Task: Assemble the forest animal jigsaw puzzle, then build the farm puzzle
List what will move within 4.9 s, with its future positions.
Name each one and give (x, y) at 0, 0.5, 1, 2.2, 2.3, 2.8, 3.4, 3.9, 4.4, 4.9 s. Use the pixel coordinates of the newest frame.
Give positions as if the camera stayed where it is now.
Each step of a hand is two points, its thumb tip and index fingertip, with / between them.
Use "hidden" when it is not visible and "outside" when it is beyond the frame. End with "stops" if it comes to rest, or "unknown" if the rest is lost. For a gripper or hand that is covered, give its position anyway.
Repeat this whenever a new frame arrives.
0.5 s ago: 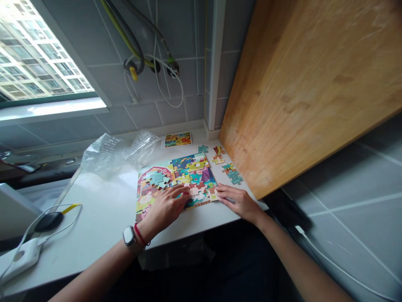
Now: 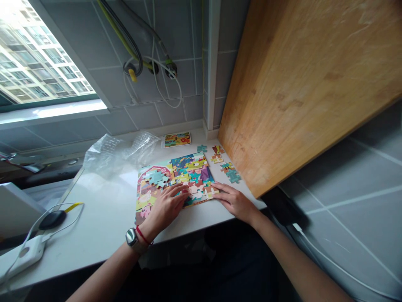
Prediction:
orange and teal jigsaw piece: (226, 167) (226, 167) (226, 167) (187, 161) (171, 173) (154, 211) (163, 227) (164, 225) (164, 216) (162, 192)
left hand: (185, 197)/(191, 194) (187, 196)/(185, 181) (216, 178)/(217, 171) (194, 170)/(194, 164) (182, 178)/(181, 172) (153, 212)/(159, 210) (156, 225)/(161, 223) (150, 187)/(151, 175) (158, 186)/(161, 177) (156, 181)/(155, 174)
right hand: (219, 198)/(210, 197) (219, 197)/(209, 196) (217, 197)/(211, 191) (222, 189)/(218, 186) (222, 189)/(218, 186) (203, 201)/(196, 195) (167, 228)/(158, 225) (169, 241)/(160, 224) (172, 222)/(163, 214) (170, 196)/(162, 196)

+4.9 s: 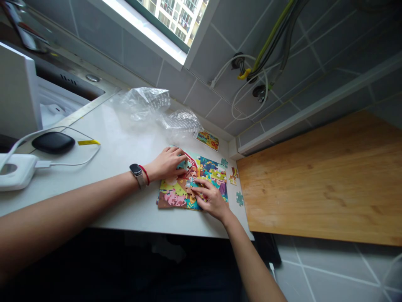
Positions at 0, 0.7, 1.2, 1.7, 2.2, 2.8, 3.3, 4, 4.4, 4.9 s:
pale turquoise jigsaw section: (183, 164) hidden hidden hidden hidden (176, 155) stops
left hand: (187, 171)/(186, 162) (188, 170)/(191, 160) (189, 170)/(188, 167) (191, 171)/(183, 174) (193, 176)/(192, 177) (191, 171)/(185, 174) (194, 178)/(183, 179) (193, 178)/(187, 180) stops
right hand: (197, 194)/(190, 190) (200, 196)/(186, 189) (216, 195)/(212, 187) (241, 201)/(237, 198) (233, 203)/(229, 199) stops

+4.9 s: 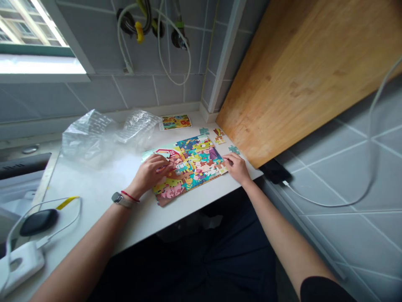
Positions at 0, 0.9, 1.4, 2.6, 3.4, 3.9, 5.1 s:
pink and white jigsaw section: (206, 170) (202, 170) (201, 169) (198, 162) (199, 158) (199, 157) (202, 154)
left hand: (173, 166)/(171, 169) (181, 174)/(181, 173) (185, 183)/(190, 178) (186, 183)/(189, 177) (185, 183)/(191, 177) (185, 182)/(190, 178) (186, 183)/(188, 179)
right hand: (226, 159)/(221, 158) (198, 178)/(192, 159) (198, 178)/(189, 158) (197, 172)/(185, 155) (195, 167)/(185, 154) (195, 166)/(185, 155) (191, 159)/(181, 144)

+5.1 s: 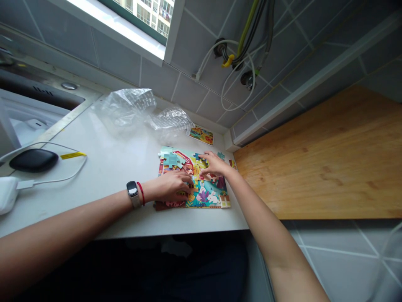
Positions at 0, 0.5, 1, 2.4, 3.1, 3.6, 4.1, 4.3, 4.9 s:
right hand: (199, 175)/(197, 156) (199, 176)/(198, 153) (200, 165)/(202, 152) (201, 167)/(206, 153) (213, 171)/(211, 160) (214, 169)/(209, 160) (215, 169)/(209, 161) (215, 169)/(209, 160) (215, 169)/(212, 164)

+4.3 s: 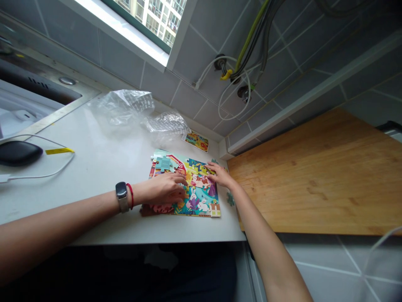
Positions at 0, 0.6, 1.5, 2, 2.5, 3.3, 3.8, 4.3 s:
right hand: (207, 176)/(203, 166) (208, 176)/(206, 170) (206, 177)/(204, 170) (202, 176)/(201, 169) (202, 176)/(198, 168) (221, 170)/(217, 167) (223, 176)/(219, 174) (236, 190)/(231, 187)

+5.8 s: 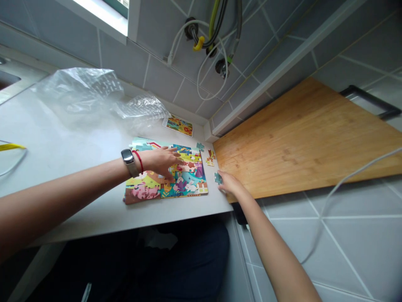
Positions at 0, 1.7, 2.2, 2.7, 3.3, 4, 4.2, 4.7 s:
teal jigsaw piece: (219, 178) (206, 179) (194, 175) (190, 175) (187, 173) hidden hidden hidden
right hand: (220, 186)/(214, 173) (199, 181)/(204, 177) (185, 177)/(191, 175) (181, 177)/(187, 175) (182, 177)/(185, 175) (161, 202)/(158, 194) (149, 202)/(150, 188) (150, 201)/(149, 188)

